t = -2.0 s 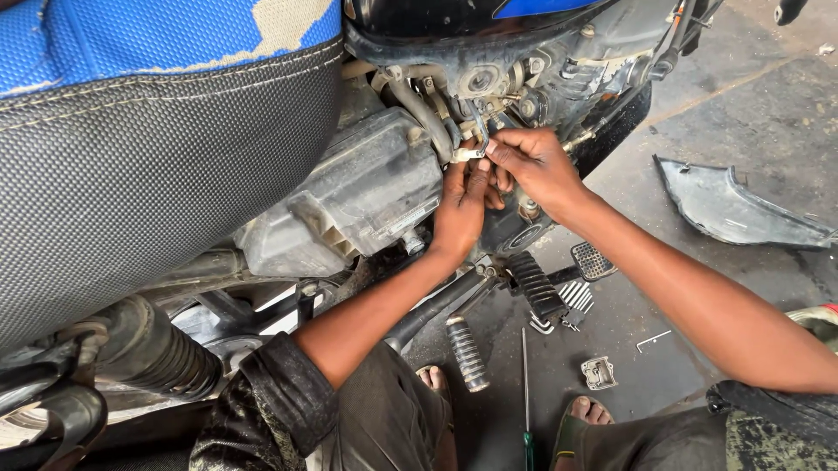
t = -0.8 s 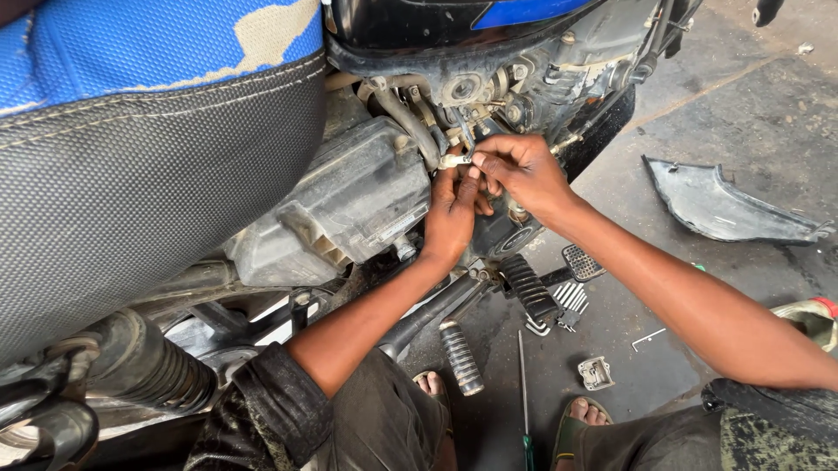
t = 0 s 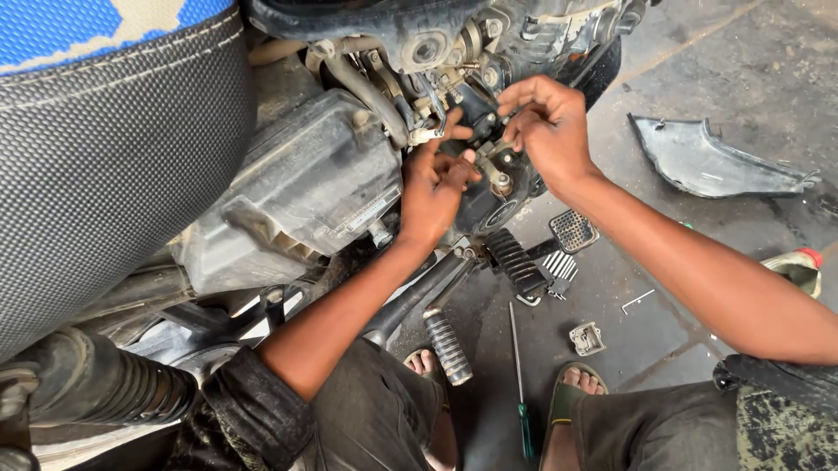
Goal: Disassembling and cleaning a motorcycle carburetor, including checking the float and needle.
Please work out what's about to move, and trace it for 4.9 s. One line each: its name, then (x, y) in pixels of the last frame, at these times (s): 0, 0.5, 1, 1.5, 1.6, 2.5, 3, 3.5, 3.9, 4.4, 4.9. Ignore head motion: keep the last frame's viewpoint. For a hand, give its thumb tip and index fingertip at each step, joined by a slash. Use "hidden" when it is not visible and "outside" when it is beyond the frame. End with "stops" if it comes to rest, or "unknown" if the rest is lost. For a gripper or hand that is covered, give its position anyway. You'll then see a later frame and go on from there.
left hand: (471, 155)/(453, 111) (467, 163)/(470, 136) (466, 169)/(467, 143) (464, 173)/(466, 146) (464, 173)/(465, 146) (481, 170)/(462, 138) (488, 175)/(450, 126) (484, 173)/(446, 132) (482, 173)/(446, 136) (475, 164)/(438, 123) (455, 183)/(464, 141)
right hand: (525, 118)/(502, 102) (521, 87)/(540, 104) (544, 114)/(525, 104) (523, 138)/(508, 125) (524, 139)/(508, 126) (490, 137)/(489, 121) (485, 149)/(481, 146) (484, 146)/(486, 146) (482, 149)/(485, 149) (488, 165)/(481, 144) (487, 171)/(479, 142)

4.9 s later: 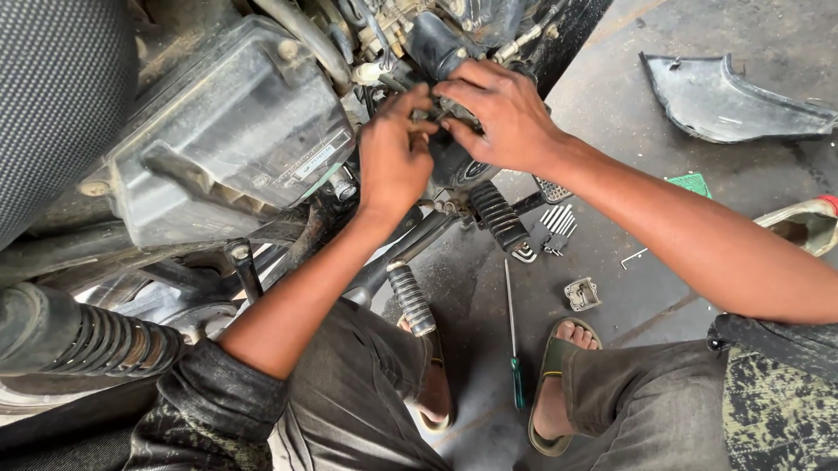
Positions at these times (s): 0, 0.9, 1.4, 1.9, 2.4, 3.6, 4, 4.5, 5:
short grey rubber fuel hose with clip: (441, 120) (432, 114) (443, 109) (451, 120) (451, 146) (439, 143) hidden hidden hidden
left hand: (416, 137)/(425, 88) (431, 120)/(412, 77) (442, 124)/(427, 64) (443, 128)/(430, 102) (444, 149)/(444, 140) (441, 153)/(437, 140) (431, 146)/(433, 141) (425, 151)/(437, 140) (439, 150)/(437, 145)
right hand: (452, 123)/(441, 89) (446, 123)/(434, 95) (474, 103)/(442, 91) (458, 131)/(444, 115) (471, 141)/(466, 150) (456, 146)/(448, 131) (449, 146)/(439, 143) (440, 151)/(466, 151) (446, 144)/(462, 147)

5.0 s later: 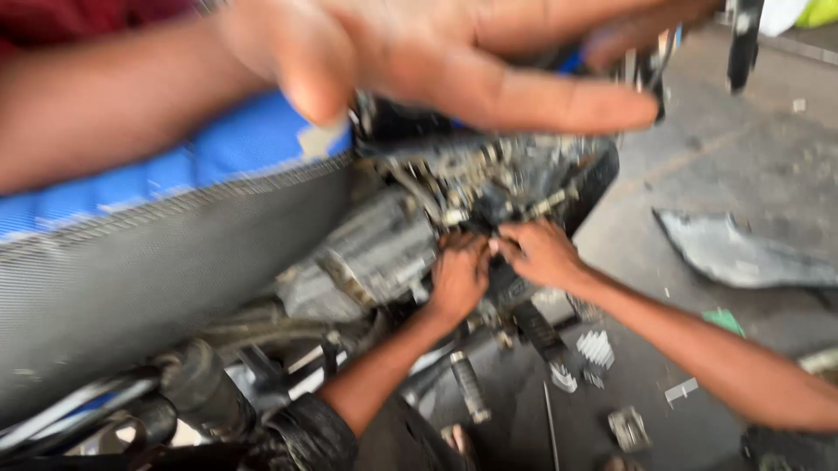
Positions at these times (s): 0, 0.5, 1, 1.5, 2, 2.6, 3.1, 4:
short grey rubber fuel hose with clip: hidden (496, 239) (499, 233) (500, 226) (499, 224) (497, 218) (498, 222) (499, 242)
left hand: (489, 249)/(488, 245) (498, 245)/(494, 237) (496, 242)/(494, 236) (496, 236)/(494, 231) (492, 235)/(492, 230) (493, 231)/(490, 230) (492, 235)/(491, 236) (507, 249)/(500, 247)
right hand: (495, 244)/(508, 248) (509, 243)/(507, 241) (503, 245)/(525, 243) (507, 230)/(512, 230) (507, 234)/(522, 235) (502, 225)/(506, 231) (501, 227)/(513, 239) (519, 242)/(511, 233)

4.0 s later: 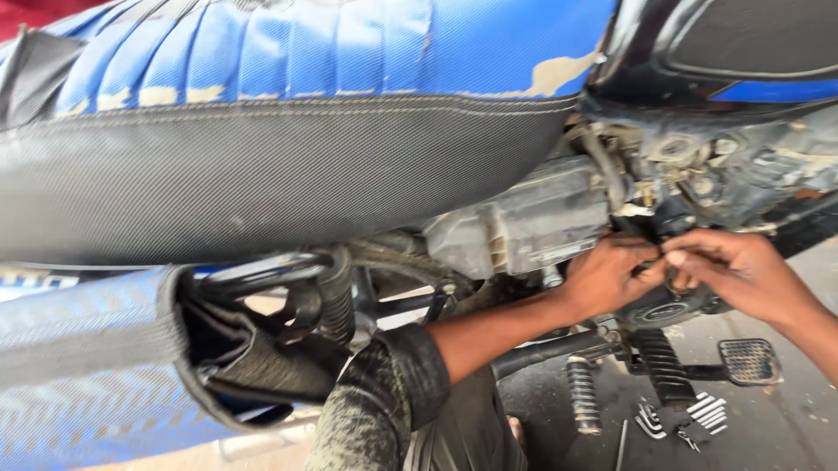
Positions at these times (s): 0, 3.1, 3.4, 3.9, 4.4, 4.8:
short grey rubber fuel hose with clip: (651, 259) hidden (653, 258) (710, 282) (697, 273) (702, 279)
left hand: (664, 269)/(652, 265) (603, 241)/(637, 231) (625, 260)/(638, 252) (698, 286)/(699, 273) (704, 282)/(698, 273) (692, 285)/(693, 281)

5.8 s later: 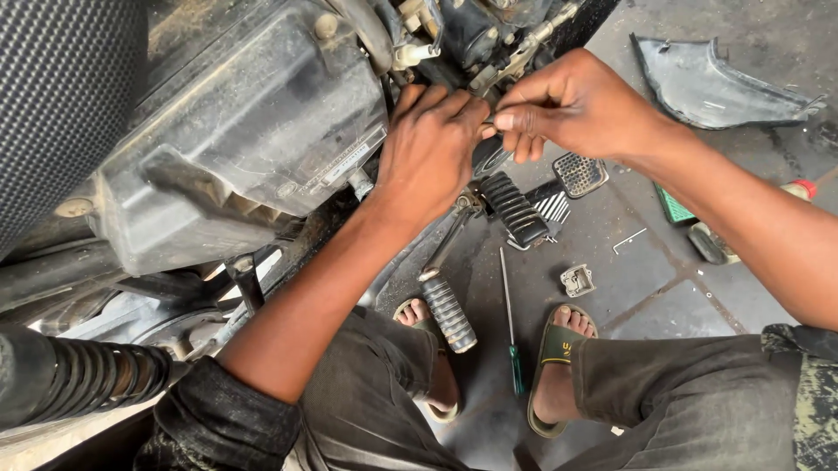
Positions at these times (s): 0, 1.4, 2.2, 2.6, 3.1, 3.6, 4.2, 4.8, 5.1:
short grey rubber fuel hose with clip: (490, 120) (514, 118) (513, 113) (503, 112) (503, 104) (499, 95) (485, 95) stops
left hand: (483, 126)/(482, 111) (476, 125)/(507, 93) (503, 121)/(507, 102) (503, 118)/(507, 101) (495, 115)/(494, 103) (495, 112)/(491, 94) (490, 108)/(480, 83) (490, 105)/(486, 90) (489, 105)/(481, 95)
right hand: (503, 117)/(495, 128) (524, 128)/(512, 131) (523, 129)/(522, 96) (521, 114)/(520, 93) (524, 122)/(514, 74) (509, 115)/(506, 80) (505, 96)/(504, 103) (504, 118)/(505, 103) (499, 115)/(506, 96)

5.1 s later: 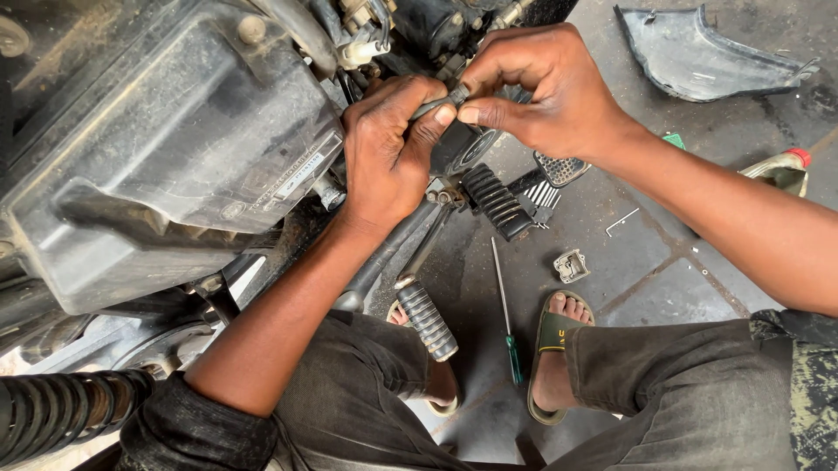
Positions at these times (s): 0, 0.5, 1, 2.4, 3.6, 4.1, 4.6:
left hand: (452, 106)/(442, 97) (445, 100)/(438, 98) (442, 93)/(438, 97) (449, 109)/(445, 89) (441, 95)/(433, 93) (439, 102)/(428, 103) (438, 102)/(432, 93)
right hand: (464, 116)/(469, 96) (460, 104)/(459, 87) (463, 114)/(458, 75) (455, 83)/(463, 114) (457, 99)/(449, 102) (460, 112)/(459, 98) (451, 95)/(445, 78)

